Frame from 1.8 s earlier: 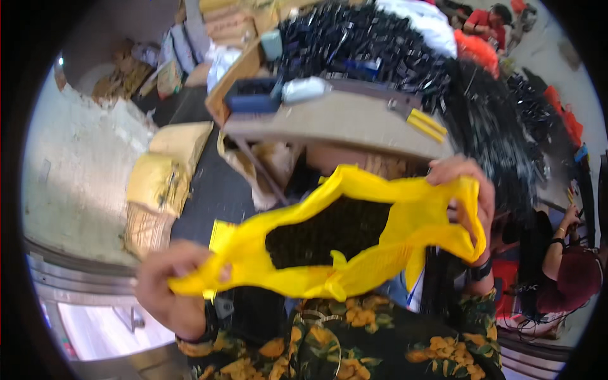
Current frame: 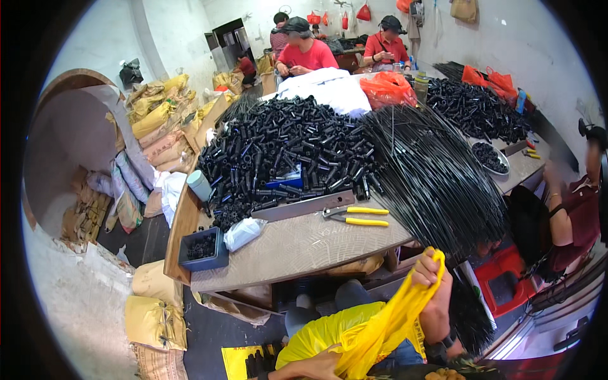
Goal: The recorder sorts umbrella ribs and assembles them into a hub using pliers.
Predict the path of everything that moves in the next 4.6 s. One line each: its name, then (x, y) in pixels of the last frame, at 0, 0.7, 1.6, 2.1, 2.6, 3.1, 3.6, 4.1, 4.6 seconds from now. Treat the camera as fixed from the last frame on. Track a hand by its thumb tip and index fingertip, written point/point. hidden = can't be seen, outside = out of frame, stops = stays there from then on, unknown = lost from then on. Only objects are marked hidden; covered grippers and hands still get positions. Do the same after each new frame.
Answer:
yellow plastic bag of black parts: (347, 340) (326, 336) (337, 340) (329, 341) (333, 341) (332, 343) (338, 348) (337, 342) (334, 339)
left hand: (351, 372)/(350, 356) (375, 358)/(383, 322) (347, 366)/(326, 331) (436, 317)/(421, 289) (343, 375)/(338, 353) (353, 351)/(355, 334) (358, 353)/(354, 333) (364, 356)/(365, 339) (347, 325)/(346, 318)
right hand: (438, 254)/(434, 253) (360, 338)/(348, 313) (365, 337)/(376, 357) (327, 351)/(312, 342) outside (357, 344)/(355, 337) (362, 329)/(339, 359) (372, 338)/(369, 330) (374, 320)/(347, 336)

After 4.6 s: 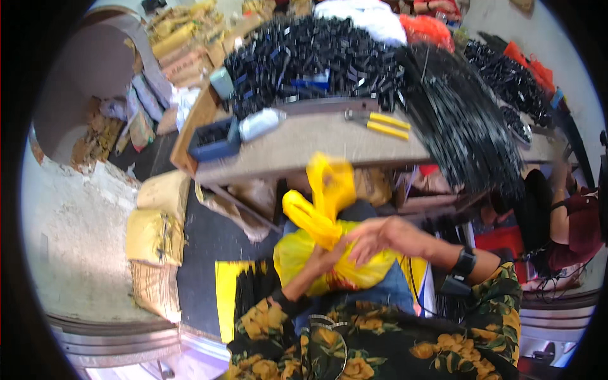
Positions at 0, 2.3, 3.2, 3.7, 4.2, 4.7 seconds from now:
left hand: (349, 241)/(349, 234) (355, 266)/(357, 256) (349, 269)/(348, 256) (317, 238)/(314, 227) (317, 257)/(322, 243) (325, 284)/(326, 263)
right hand: (385, 226)/(351, 244) (400, 259)/(389, 266) (327, 233)/(330, 236) (330, 241)/(328, 236) (333, 228)/(334, 232) (317, 239)/(311, 238)

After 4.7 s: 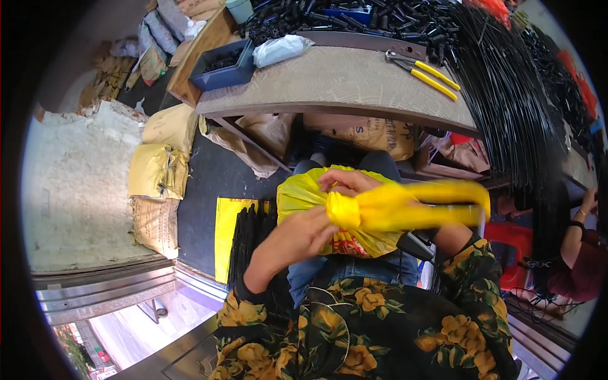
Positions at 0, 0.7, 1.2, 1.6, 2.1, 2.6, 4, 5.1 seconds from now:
yellow plastic bag of black parts: (340, 211) (355, 212) (350, 230) (357, 221) (363, 234) (360, 223) (359, 211) (351, 200)
left hand: (334, 244)/(339, 220) (341, 278)/(352, 221) (328, 193)/(337, 174) (335, 191)/(334, 180) (337, 204)/(344, 196) (344, 218)/(343, 183) (335, 207)/(335, 183) (269, 231)/(257, 213)
right hand: (333, 189)/(326, 185) (351, 222)/(349, 188) (356, 187)/(347, 177) (364, 182)/(361, 175) (337, 205)/(348, 178) (353, 210)/(352, 198) (346, 201)/(334, 194) (350, 233)/(346, 190)

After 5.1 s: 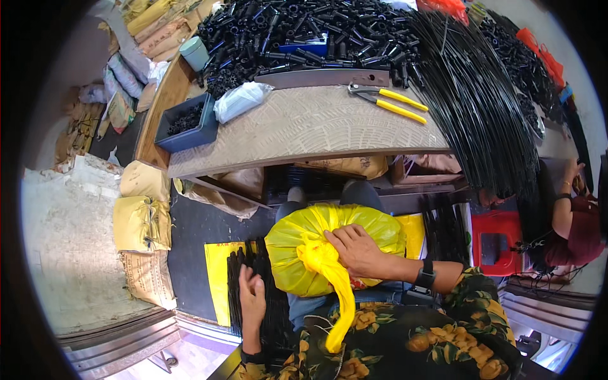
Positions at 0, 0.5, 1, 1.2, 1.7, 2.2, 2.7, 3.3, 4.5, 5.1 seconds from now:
yellow plastic bag of black parts: (333, 249) (315, 225) (378, 189) hidden hidden hidden (375, 168) stops
bunch of black umbrella ribs: hidden hidden hidden hidden hidden hidden hidden hidden (452, 67) (316, 98)
left hand: (261, 283)/(245, 267) (284, 291)/(283, 286) (302, 261)/(270, 239) (308, 267)/(263, 248) (309, 270)/(293, 258) (319, 253)/(279, 225) (316, 261)/(311, 242) (311, 264)/(313, 250) (336, 235)/(344, 224) (320, 75)/(354, 66)
right hand: (338, 272)/(327, 234) (364, 240)/(361, 226) (383, 186)/(382, 174) (366, 182)/(365, 173) (366, 212)/(364, 206) (401, 221)/(400, 217) (503, 123)/(501, 120) (448, 83)/(455, 78) (421, 11)/(423, 20) (344, 190)/(343, 182)

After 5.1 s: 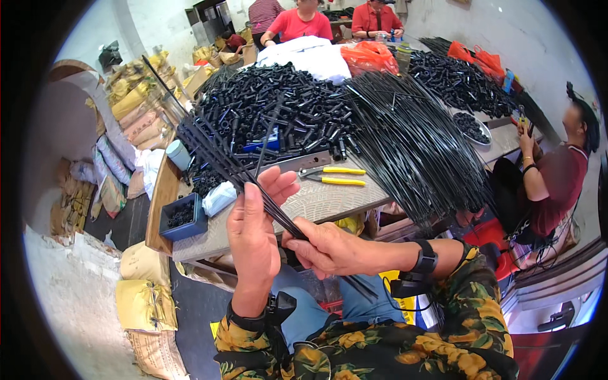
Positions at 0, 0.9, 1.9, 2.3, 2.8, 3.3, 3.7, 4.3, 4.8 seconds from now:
bunch of black umbrella ribs: (261, 198) (260, 181) (218, 209) (224, 213) (250, 193) (236, 180) (243, 182) (260, 190) (274, 189)
left hand: (257, 187)/(279, 171) (275, 192)/(289, 175) (227, 209)/(245, 196) (230, 220)/(252, 209) (268, 192)/(289, 182) (237, 170)/(252, 156) (252, 181)/(266, 171) (269, 198)/(283, 180) (284, 195)/(299, 180)
right hand: (292, 250)/(292, 245) (296, 231)/(292, 224) (393, 135)/(397, 133) (394, 128)/(396, 127) (342, 108)/(333, 90) (287, 208)/(269, 177) (279, 230)/(275, 222) (292, 222)/(281, 224) (305, 218)/(290, 215)

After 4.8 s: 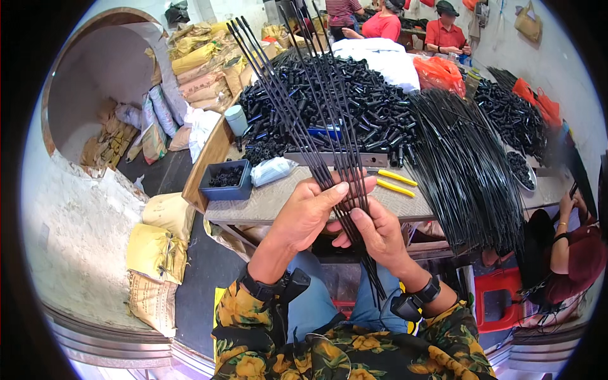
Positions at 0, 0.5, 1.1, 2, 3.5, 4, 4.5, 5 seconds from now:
bunch of black umbrella ribs: (334, 176) (339, 180) (304, 171) (296, 174) (309, 195) (303, 212) (286, 163) (281, 192)
left hand: (345, 184)/(360, 174) (355, 185)/(364, 173) (322, 177)/(328, 168) (325, 195)/(331, 181) (329, 210)/(336, 199) (321, 189)/(332, 168) (330, 192)/(337, 188) (296, 171)/(312, 142)
right hand: (356, 211)/(341, 205) (365, 212)/(357, 207) (342, 200)/(343, 201) (420, 161)/(424, 157) (339, 239)/(325, 250) (329, 263)/(323, 263) (314, 173)/(303, 189) (311, 238)/(309, 239)

